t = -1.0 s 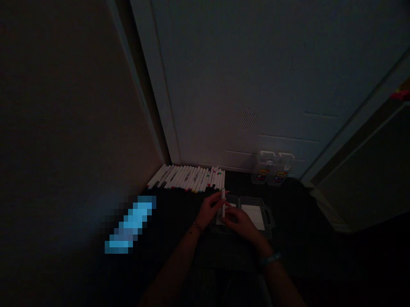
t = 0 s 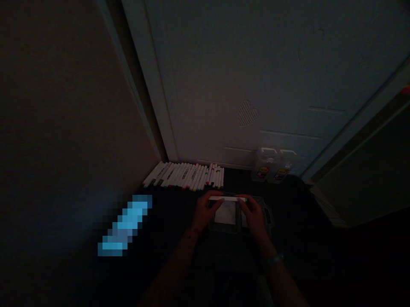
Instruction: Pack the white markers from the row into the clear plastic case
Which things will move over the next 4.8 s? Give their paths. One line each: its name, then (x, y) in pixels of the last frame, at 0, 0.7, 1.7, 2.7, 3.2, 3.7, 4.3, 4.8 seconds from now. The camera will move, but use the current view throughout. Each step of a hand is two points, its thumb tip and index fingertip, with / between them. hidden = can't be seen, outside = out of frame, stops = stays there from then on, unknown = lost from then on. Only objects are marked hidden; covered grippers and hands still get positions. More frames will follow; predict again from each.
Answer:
white marker with green tip: (227, 199) (228, 209) (223, 208) (218, 212) stops
left hand: (222, 201)/(221, 194) (226, 211)/(229, 207) (214, 195)/(220, 192) (217, 198)/(222, 196) stops
right hand: (240, 201)/(238, 197) (227, 213)/(224, 204) (225, 215)/(220, 206) (218, 230)/(215, 218) (216, 232)/(214, 220) (216, 232)/(214, 220) (218, 228)/(215, 223) (218, 227)/(215, 223)

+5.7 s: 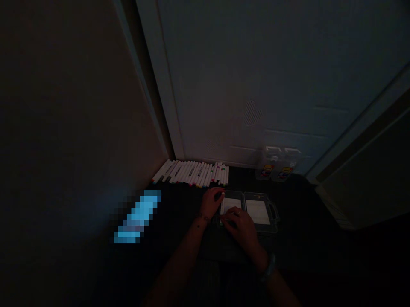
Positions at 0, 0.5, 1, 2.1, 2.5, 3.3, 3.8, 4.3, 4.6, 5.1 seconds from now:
right hand: (224, 221)/(222, 219) (225, 220)/(222, 216) (226, 219)/(222, 210) (227, 218)/(222, 209) (226, 218)/(221, 209) (227, 218)/(221, 210) (227, 219)/(221, 210) (227, 219)/(221, 209) (227, 218)/(221, 209) (233, 211)/(228, 202)

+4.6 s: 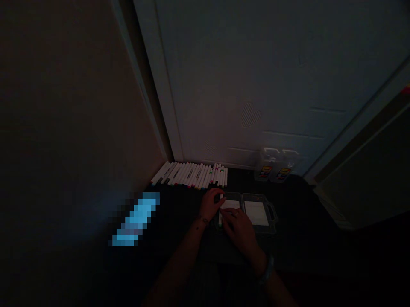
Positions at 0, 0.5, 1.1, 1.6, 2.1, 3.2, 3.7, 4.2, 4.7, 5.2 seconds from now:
white marker: (226, 177) (226, 177) (226, 177) (229, 176) (237, 174) (229, 201) stops
left hand: (224, 198)/(225, 194) (224, 198)/(225, 193) (221, 195)/(224, 192) (221, 194)/(224, 192) (220, 193)/(222, 190) (218, 189)/(220, 192) (216, 188)/(216, 194) (216, 188)/(217, 190) (217, 189)/(218, 187) (215, 188)/(216, 186)
right hand: (226, 220)/(220, 210) (232, 212)/(227, 204) (228, 181)/(233, 174) (229, 184)/(231, 177) (241, 177)/(238, 173) (237, 211)/(232, 202) (238, 210)/(235, 203) (239, 210)/(236, 202) (241, 208)/(238, 201) (241, 208)/(239, 200)

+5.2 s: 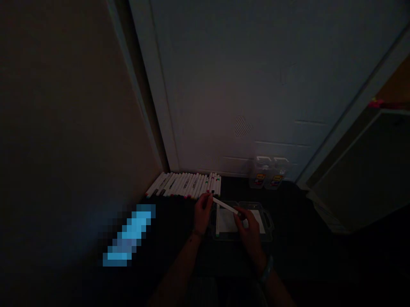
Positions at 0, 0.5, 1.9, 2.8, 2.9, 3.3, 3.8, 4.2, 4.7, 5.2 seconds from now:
white marker: (225, 206) (225, 207) (232, 210) (217, 221) (219, 221) (230, 212) stops
left hand: (212, 198)/(213, 195) (217, 200)/(216, 191) (211, 198)/(214, 195) (218, 200)/(222, 194) (220, 202)/(225, 196) (213, 200)/(217, 195) (221, 232)/(223, 217) (223, 233)/(224, 216) (223, 232)/(224, 215) (220, 245)/(219, 221)
right hand: (237, 216)/(236, 208) (234, 220)/(231, 212) (235, 222)/(231, 214) (220, 235)/(212, 226) (224, 233)/(215, 224) (232, 221)/(229, 212) stops

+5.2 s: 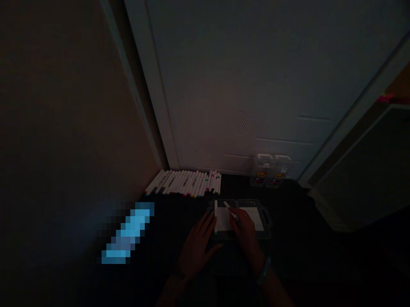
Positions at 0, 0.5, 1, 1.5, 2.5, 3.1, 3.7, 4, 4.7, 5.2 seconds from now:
white marker: (231, 211) (230, 213) (230, 211) (231, 210) (233, 203) (233, 203) (232, 204) (227, 201) stops
left hand: (219, 244)/(218, 220) (217, 239)/(220, 222) (218, 240)/(221, 220) (220, 218)/(220, 202) (220, 197)/(221, 196) (221, 198)/(221, 198) (220, 200)/(219, 202) (215, 198)/(216, 199) (218, 198)/(219, 198) (217, 197)/(218, 196)
right hand: (232, 218)/(229, 210) (232, 219)/(228, 210) (233, 219)/(228, 210) (235, 219)/(230, 210) (244, 210)/(243, 204) (247, 209)/(246, 204) (248, 209)/(246, 200) (241, 203)/(237, 199) (244, 202)/(242, 200) (243, 202)/(242, 200)

